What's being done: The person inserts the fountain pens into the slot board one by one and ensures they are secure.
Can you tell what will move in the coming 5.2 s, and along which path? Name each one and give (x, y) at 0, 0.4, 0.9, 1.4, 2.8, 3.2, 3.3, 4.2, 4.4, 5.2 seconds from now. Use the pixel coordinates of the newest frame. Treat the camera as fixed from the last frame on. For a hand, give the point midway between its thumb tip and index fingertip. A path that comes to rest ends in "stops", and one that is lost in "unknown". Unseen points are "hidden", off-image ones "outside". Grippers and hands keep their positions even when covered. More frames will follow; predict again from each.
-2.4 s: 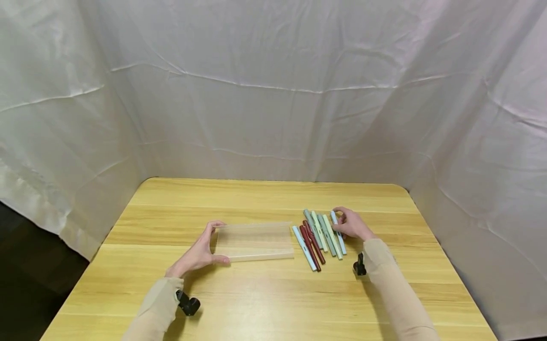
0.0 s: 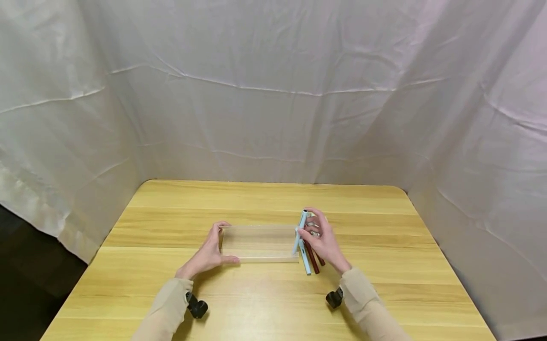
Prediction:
right hand: (303, 220) (299, 221) (296, 221) (295, 220) (300, 220) (308, 223) (312, 223) (332, 226) (332, 227) (331, 233)

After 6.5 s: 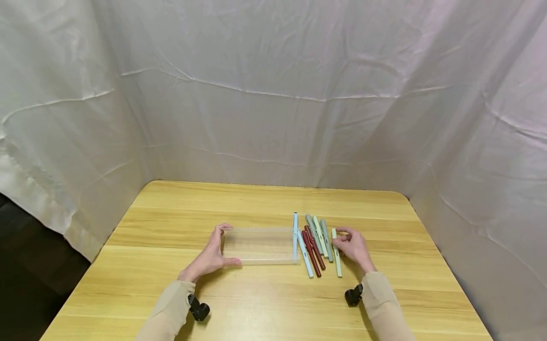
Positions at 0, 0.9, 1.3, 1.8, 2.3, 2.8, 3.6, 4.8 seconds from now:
pale green fountain pen: (337, 253) (338, 255) (338, 254) (340, 252) (338, 250) (336, 245) (323, 236) (305, 234)
right hand: (336, 235) (338, 234) (337, 232) (337, 231) (336, 231) (336, 224) (327, 217) (312, 217)

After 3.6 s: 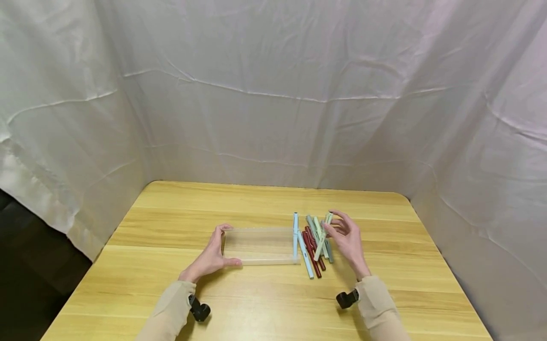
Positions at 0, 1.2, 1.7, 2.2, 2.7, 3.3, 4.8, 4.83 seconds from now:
pale green fountain pen: (323, 237) (305, 234) (299, 233) (295, 236) (292, 237) (290, 239) stops
right hand: (328, 218) (312, 217) (305, 219) (301, 221) (296, 223) (292, 226) (287, 222) (287, 222)

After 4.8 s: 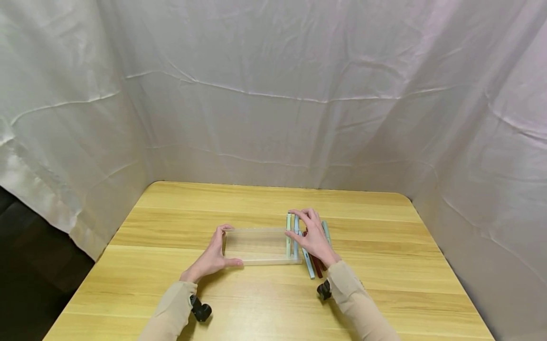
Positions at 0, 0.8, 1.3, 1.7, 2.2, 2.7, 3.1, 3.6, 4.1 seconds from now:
right hand: (288, 222) (288, 222) (291, 221) (305, 221) (319, 226) (326, 228) (328, 229) stops

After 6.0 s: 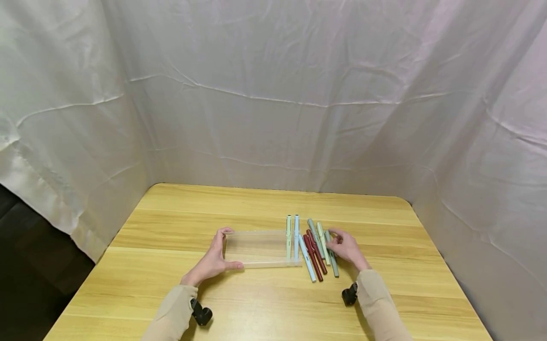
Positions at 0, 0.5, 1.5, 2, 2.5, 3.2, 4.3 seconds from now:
gray-green fountain pen: (332, 254) (332, 256) (331, 255) (332, 253) (333, 248) (332, 242) (313, 235)
right hand: (329, 238) (328, 240) (328, 238) (331, 236) (333, 230) (332, 225) (316, 220)

